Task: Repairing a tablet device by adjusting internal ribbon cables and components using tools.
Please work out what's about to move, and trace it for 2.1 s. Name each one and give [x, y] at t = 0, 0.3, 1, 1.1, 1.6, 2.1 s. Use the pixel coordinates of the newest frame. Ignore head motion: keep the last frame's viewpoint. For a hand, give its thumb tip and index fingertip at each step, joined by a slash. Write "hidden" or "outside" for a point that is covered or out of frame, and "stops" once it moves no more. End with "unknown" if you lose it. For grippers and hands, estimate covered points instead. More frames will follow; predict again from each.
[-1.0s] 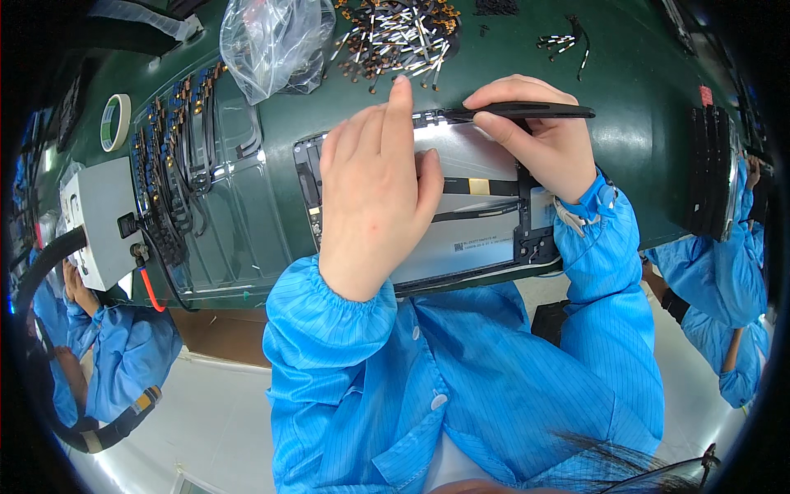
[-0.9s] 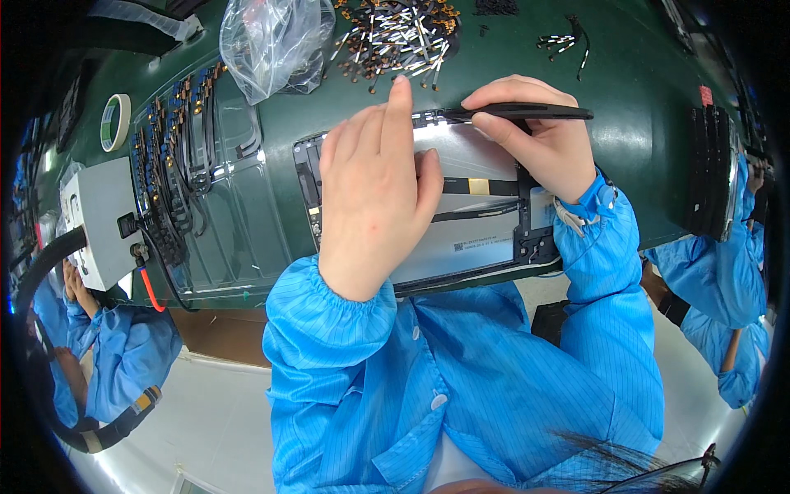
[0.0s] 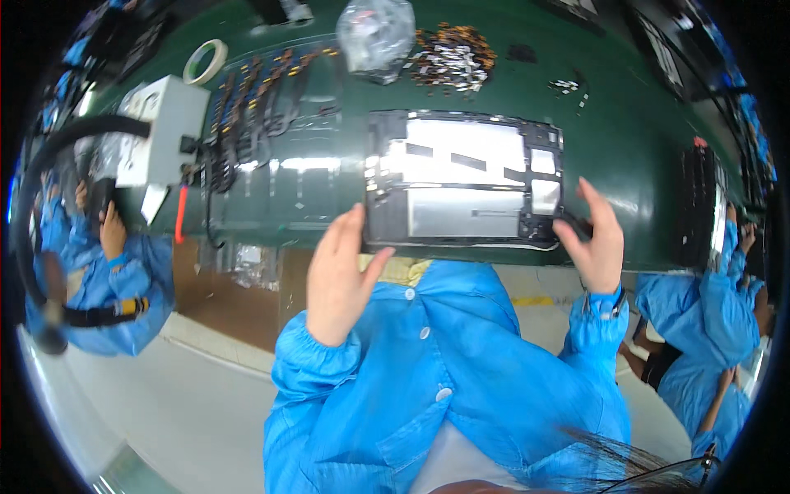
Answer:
black tweezers: [576, 225] [561, 239] [597, 280] [600, 276] [523, 250] [503, 247]
thin black ribbon cable: [337, 89] [337, 89] [346, 77] [346, 76] [362, 137] [446, 207]
left hand: [383, 246]/[361, 205] [380, 235]/[361, 206] [338, 47]/[341, 42] [336, 45]/[337, 40] [328, 170]/[328, 150] [441, 271]/[453, 257]
right hand: [561, 226]/[582, 185] [535, 241]/[562, 204] [586, 250]/[603, 228] [588, 247]/[602, 225] [487, 241]/[462, 240] [447, 245]/[437, 230]

